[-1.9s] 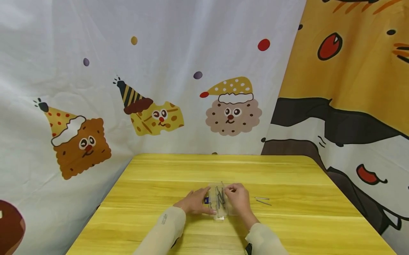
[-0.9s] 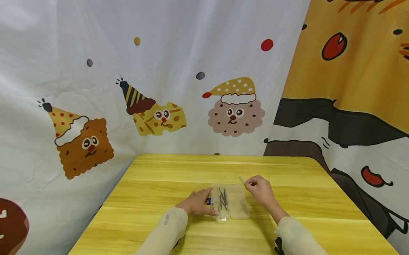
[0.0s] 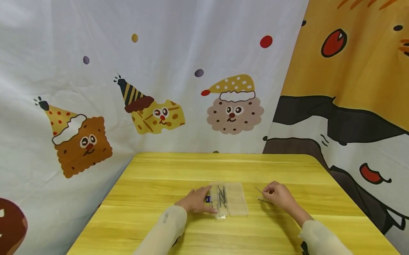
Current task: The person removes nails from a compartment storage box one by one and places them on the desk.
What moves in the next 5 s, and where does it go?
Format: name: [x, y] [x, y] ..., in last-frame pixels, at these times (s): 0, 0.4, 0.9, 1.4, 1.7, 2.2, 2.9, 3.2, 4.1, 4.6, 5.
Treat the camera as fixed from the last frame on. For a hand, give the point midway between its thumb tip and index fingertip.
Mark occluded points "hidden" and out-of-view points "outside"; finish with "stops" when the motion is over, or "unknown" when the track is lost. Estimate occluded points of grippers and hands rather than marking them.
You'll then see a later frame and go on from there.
silver nail: [260, 191] [262, 199] [263, 201] [262, 206] stops
right hand: [265, 195] [267, 202] [267, 205] [267, 201] [266, 199] [263, 194] [250, 182] [241, 181] [227, 186] [223, 193] [222, 196]

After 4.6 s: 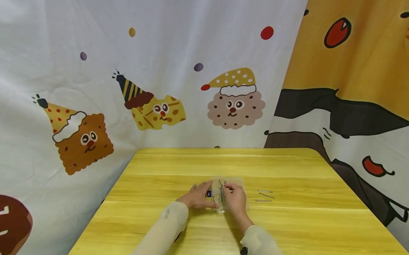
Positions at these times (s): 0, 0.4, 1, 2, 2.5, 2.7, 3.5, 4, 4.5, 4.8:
right hand: [224, 188] [223, 192] [224, 194] [223, 195] [224, 196] stops

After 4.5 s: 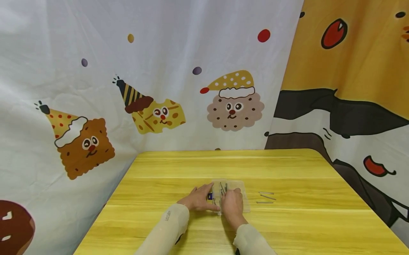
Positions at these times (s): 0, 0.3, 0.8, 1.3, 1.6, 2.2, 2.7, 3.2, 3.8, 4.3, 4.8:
silver nail: hidden hidden [223, 188] [222, 186] [223, 187] [235, 187] [254, 185] [266, 191] [272, 197] stops
right hand: [226, 200] [225, 200] [226, 195] [226, 192] [227, 191] [240, 191] [259, 190] [271, 194] [278, 201] stops

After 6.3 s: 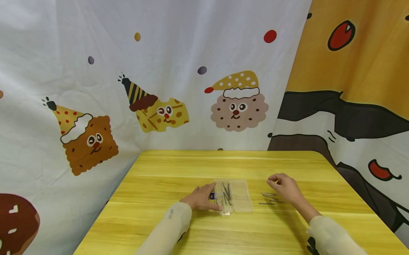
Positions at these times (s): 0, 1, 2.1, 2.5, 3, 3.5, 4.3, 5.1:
right hand: [269, 182] [248, 175] [232, 185] [228, 189] [227, 193] [227, 193] [227, 196] [227, 197]

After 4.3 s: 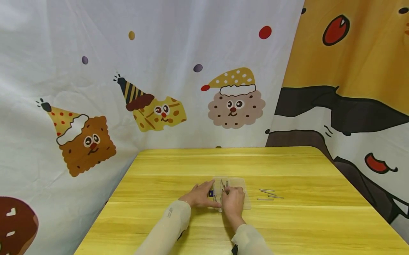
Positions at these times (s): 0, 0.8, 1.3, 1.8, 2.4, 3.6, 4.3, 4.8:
right hand: [226, 193] [226, 195] [226, 195] [226, 196] [226, 196] [227, 191] [228, 188] [234, 186]

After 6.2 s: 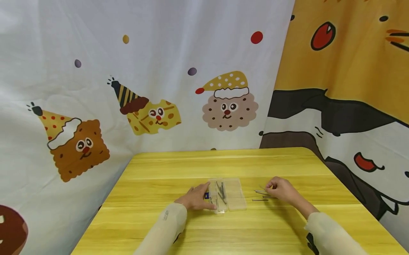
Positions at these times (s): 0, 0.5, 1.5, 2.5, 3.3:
silver nail: [263, 188] [269, 195] [272, 199] stops
right hand: [267, 190] [273, 197] [274, 195] [256, 175] [236, 174]

